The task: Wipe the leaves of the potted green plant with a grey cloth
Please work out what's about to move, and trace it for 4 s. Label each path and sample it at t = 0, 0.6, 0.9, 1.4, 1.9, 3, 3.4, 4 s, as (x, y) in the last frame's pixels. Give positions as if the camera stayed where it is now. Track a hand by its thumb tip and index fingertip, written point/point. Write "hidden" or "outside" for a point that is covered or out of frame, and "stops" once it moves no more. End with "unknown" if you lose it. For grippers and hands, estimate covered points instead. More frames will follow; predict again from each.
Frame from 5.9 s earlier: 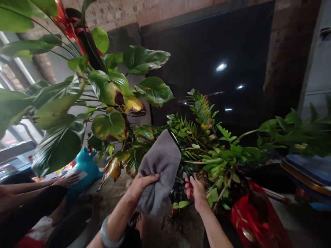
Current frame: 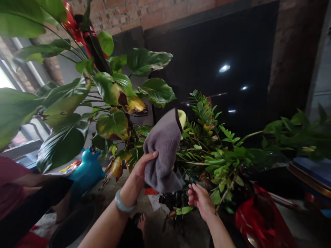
grey cloth: (167, 169) (166, 161) (171, 214) (171, 197) (175, 182) (172, 192) (166, 171) (166, 161)
right hand: (189, 183)/(190, 187) (190, 182)/(190, 186) (192, 183)/(195, 191) (191, 184)/(192, 190) stops

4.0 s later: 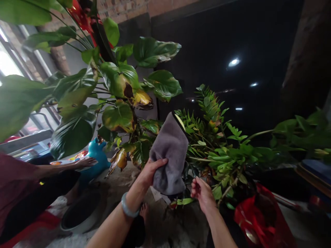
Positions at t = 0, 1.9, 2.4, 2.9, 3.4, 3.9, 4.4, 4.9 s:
grey cloth: (170, 155) (160, 190) (155, 184) (163, 165) (170, 153) (168, 146) (172, 183) (172, 207)
left hand: (169, 164)/(169, 159) (157, 183)/(157, 181) (153, 182)/(155, 182) (160, 170)/(163, 166) (166, 157)/(169, 153) (160, 147)/(162, 143) (166, 179)/(171, 170) (170, 201)/(176, 190)

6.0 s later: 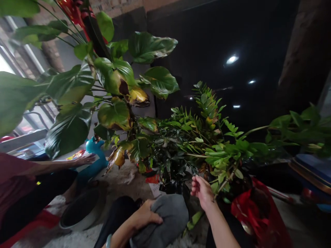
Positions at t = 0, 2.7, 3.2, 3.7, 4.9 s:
grey cloth: (164, 220) (160, 188) (158, 180) (159, 179) (178, 179)
left hand: (161, 221)/(164, 216) (147, 169)/(152, 169) unknown
right hand: (192, 173)/(192, 178) (159, 181)/(158, 181) (159, 178)/(160, 176) (159, 179)/(161, 176) (179, 175)/(181, 175)

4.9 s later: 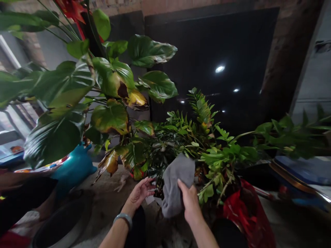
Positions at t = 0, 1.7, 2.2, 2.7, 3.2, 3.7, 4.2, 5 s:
grey cloth: (177, 184) (151, 188) (148, 179) (147, 180) (164, 206) (165, 196) (172, 195) (179, 161)
right hand: (178, 180)/(179, 180) (152, 183)/(151, 180) (149, 181)/(149, 176) (151, 184)/(150, 178) (166, 212)/(169, 202) (171, 214)/(169, 196) (187, 164)/(186, 161) (199, 167)/(193, 166)

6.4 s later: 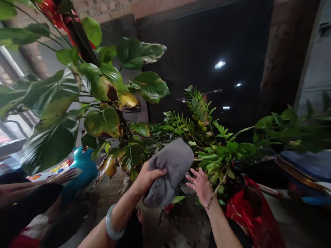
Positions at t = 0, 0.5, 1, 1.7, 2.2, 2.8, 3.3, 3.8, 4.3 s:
grey cloth: (169, 172) (169, 172) (170, 185) (159, 179) (162, 171) (163, 200) (159, 196) (132, 184) (136, 184)
left hand: (167, 174)/(168, 164) (167, 176)/(167, 166) (166, 188)/(168, 175) (157, 186)/(162, 172) (158, 179)/(160, 165) (160, 200)/(167, 187) (161, 194)/(163, 183) (133, 181)/(135, 179) (136, 178)/(135, 175)

